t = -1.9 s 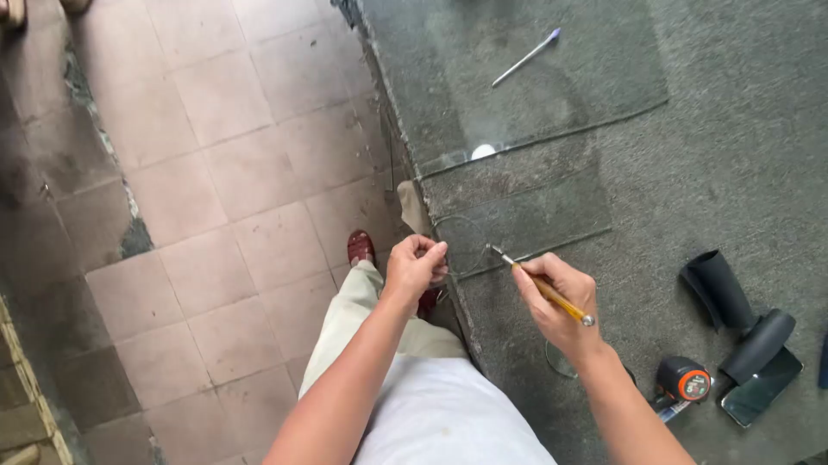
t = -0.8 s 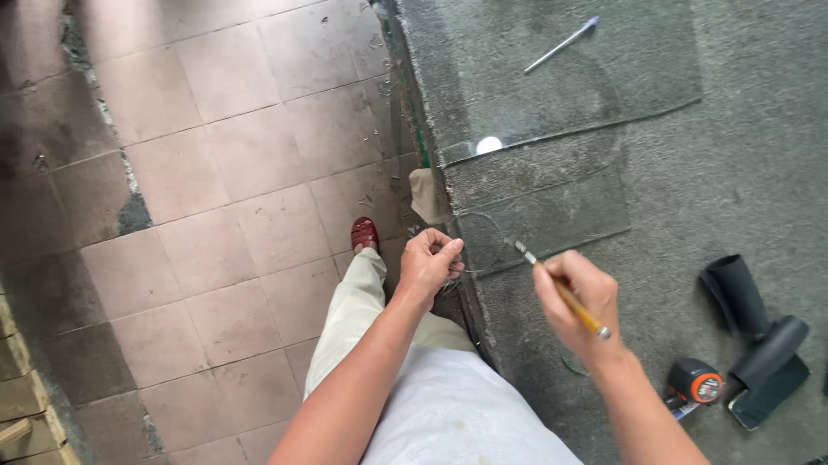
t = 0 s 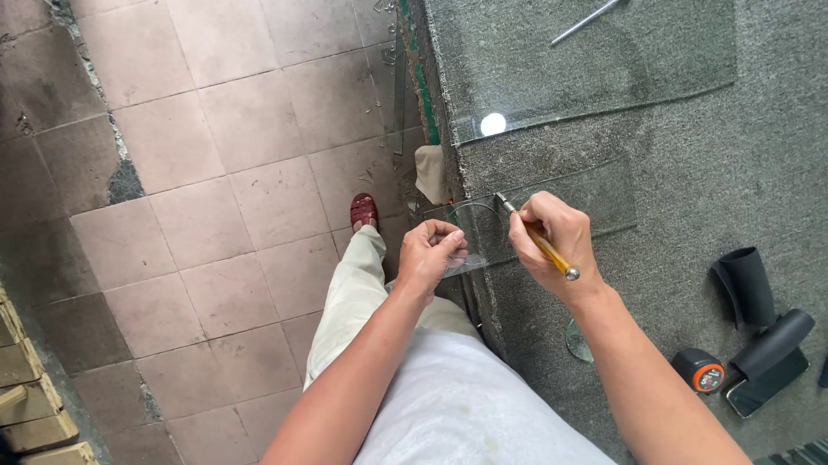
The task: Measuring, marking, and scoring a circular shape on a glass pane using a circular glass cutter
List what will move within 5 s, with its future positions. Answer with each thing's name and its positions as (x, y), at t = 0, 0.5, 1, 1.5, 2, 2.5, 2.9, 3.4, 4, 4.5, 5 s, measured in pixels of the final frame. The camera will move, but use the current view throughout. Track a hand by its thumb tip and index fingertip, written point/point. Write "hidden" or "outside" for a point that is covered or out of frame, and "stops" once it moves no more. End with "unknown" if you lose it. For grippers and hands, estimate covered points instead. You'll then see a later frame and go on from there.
yellow-handled glass cutter: (541, 240) (578, 254) (542, 244) (582, 223) (736, 361) (595, 362) (584, 331) (564, 351) (482, 391) (456, 445) outside
clear rectangular glass strip: (530, 217) (549, 211) (554, 217) (630, 207) (710, 202) stops
small glass piece with scored circle: hidden (449, 236) (437, 247) (462, 251) (582, 256) (585, 252) (573, 245) (556, 268) (564, 337) (524, 399) (517, 441)
left hand: (461, 233)/(460, 233) (456, 235)/(455, 236) (418, 248)/(414, 246) (440, 274)/(433, 258) (552, 259)/(539, 258) (549, 231)/(564, 200) (550, 235)/(565, 204) (556, 241)/(567, 205) (547, 313)/(547, 307) (518, 370)/(517, 364) (499, 405)/(514, 392)
right hand: (515, 214)/(527, 226) (567, 236)/(570, 206) (546, 239)/(546, 227) (553, 239)/(590, 237) (753, 329)/(709, 326) (590, 325)/(590, 329) (584, 299)/(585, 309) (565, 321)/(565, 335) (477, 401)/(472, 389) (453, 449)/(441, 440) outside

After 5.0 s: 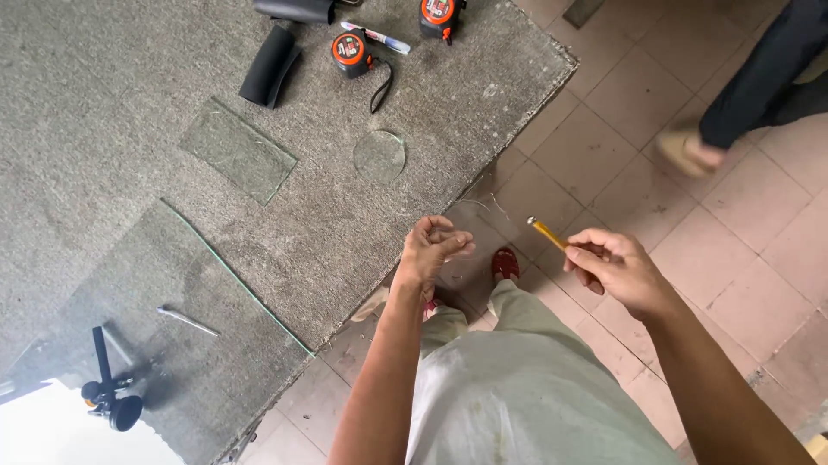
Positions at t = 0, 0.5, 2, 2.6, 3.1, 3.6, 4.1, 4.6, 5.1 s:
yellow-handled glass cutter: (559, 244) (553, 249) (489, 173) (348, 118) (325, 238) (334, 259) (341, 253) (326, 296) (329, 279)
clear rectangular glass strip: (238, 150) (238, 150) (234, 152) (328, 251) (349, 257) (348, 257) (345, 265) (359, 263) (358, 261)
small glass piece with scored circle: (476, 229) (485, 227) (373, 160) stops
left hand: (468, 237)/(454, 224) (472, 229)/(467, 229) (242, 180)/(272, 198) (342, 284)/(347, 290) (361, 300)/(374, 302) (360, 301)/(369, 303) (362, 311)/(371, 310) (372, 314)/(382, 313) (373, 317)/(382, 315)
right hand: (572, 253)/(562, 250) (563, 256)/(557, 262) (482, 195)/(489, 206) (334, 144)/(342, 156) (324, 262)/(325, 261) (331, 279)/(335, 271) (338, 274)/(344, 262) (325, 319)/(327, 308) (328, 300)/(338, 295)

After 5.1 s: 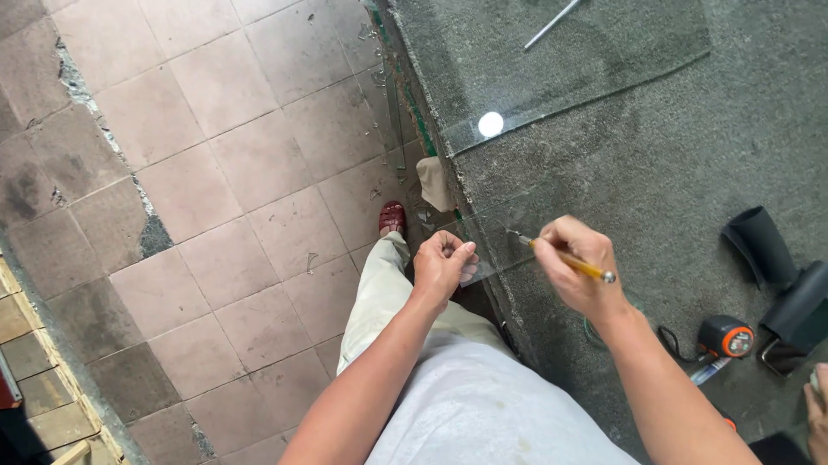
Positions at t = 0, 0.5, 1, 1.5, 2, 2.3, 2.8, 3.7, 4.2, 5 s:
yellow-handled glass cutter: (569, 260) (510, 274) (532, 238) (723, 257) (584, 374) (578, 338) (562, 318) (511, 359) (491, 409) outside
clear rectangular glass strip: (517, 230) (559, 221) (604, 212) (656, 201) stops
small glass piece with scored circle: hidden hidden hidden (554, 255) (576, 241) (576, 241) (578, 240) (537, 309) (511, 345) (524, 412)
left hand: (472, 244)/(467, 252) (460, 249)/(452, 255) (412, 254)/(408, 259) (546, 256)/(541, 250) (499, 238)/(480, 230) (504, 213)/(505, 204) (556, 241)/(596, 210) (533, 281)/(537, 278) (514, 325)/(517, 323) (526, 390)/(528, 389)
right hand: (540, 239)/(543, 256) (539, 270)/(526, 224) (523, 248)/(545, 241) (707, 248)/(695, 268) (584, 347)/(590, 350) (586, 308)/(581, 309) (577, 291)/(571, 303) (502, 372)/(497, 364) (487, 422)/(478, 412) outside

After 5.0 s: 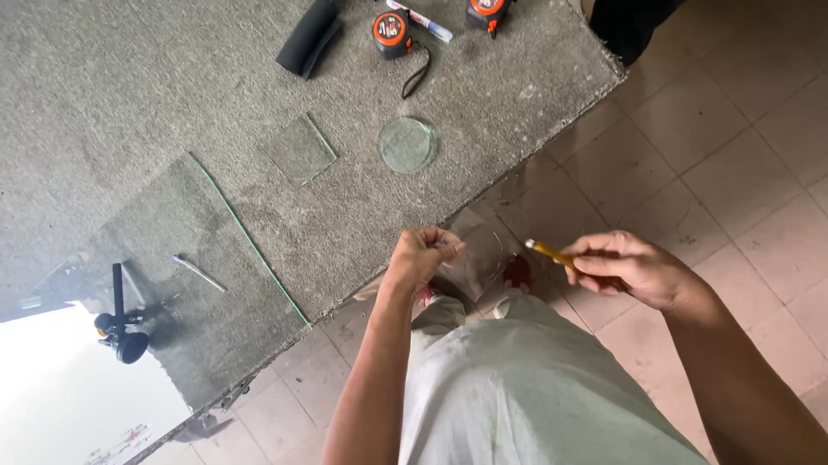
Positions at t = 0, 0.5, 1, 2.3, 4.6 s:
yellow-handled glass cutter: (559, 257) (533, 242) (533, 227) (531, 254) hidden
small glass piece with scored circle: (476, 253) (474, 261) (468, 245) (465, 237) hidden
left hand: (463, 247)/(460, 248) (466, 261)/(468, 256) (458, 243)/(452, 239) (461, 237)/(450, 238) outside
right hand: (576, 266)/(559, 268) (548, 249)/(545, 259) (548, 235)/(541, 242) (540, 260)/(539, 276) outside

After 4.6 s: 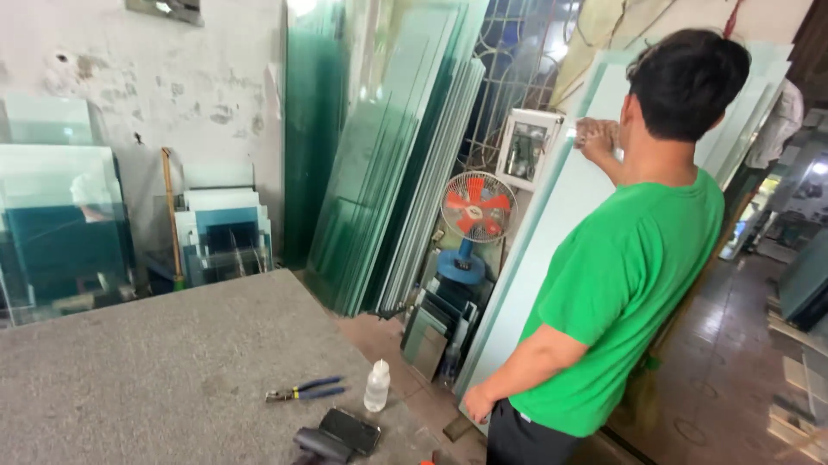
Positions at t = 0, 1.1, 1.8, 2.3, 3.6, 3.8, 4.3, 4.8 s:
left hand: (319, 445)/(325, 449) outside outside outside outside outside outside outside
right hand: (446, 338)/(451, 332) outside outside outside outside outside outside outside

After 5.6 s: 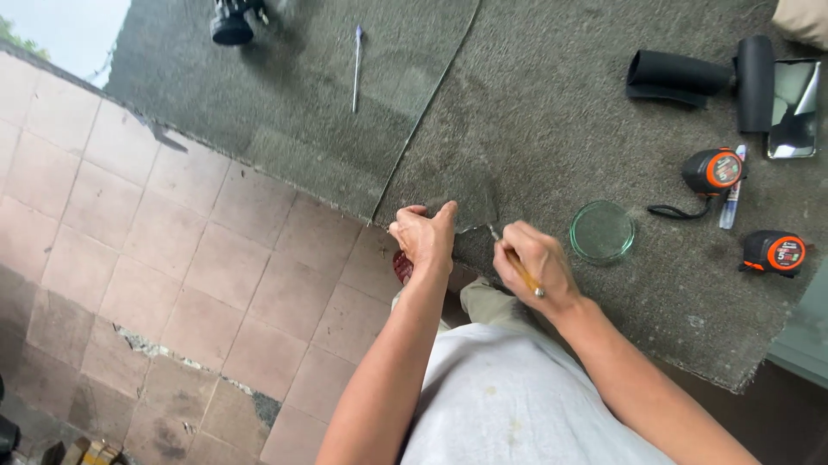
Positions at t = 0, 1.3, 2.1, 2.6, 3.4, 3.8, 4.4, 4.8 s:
yellow-handled glass cutter: (519, 266) (518, 405) (599, 460) (609, 446) (600, 426) (612, 426) (618, 426) (629, 442)
clear rectangular glass strip: (461, 196) (506, 333) (551, 378) (555, 382) (556, 379) (556, 372) (561, 378) (552, 383)
left hand: (454, 207)/(429, 213) (503, 333)/(495, 328) (544, 380)/(536, 374) (545, 390)/(540, 383) (541, 389)/(538, 382) (539, 380)/(534, 372) (540, 376)/(540, 373) (539, 379)/(538, 379)
right hand: (499, 242)/(509, 252) (524, 414)/(516, 420) outside (614, 453)/(604, 450) (605, 443)/(597, 439) (612, 444)/(606, 437) (611, 435)/(614, 434) (623, 441)/(624, 441)

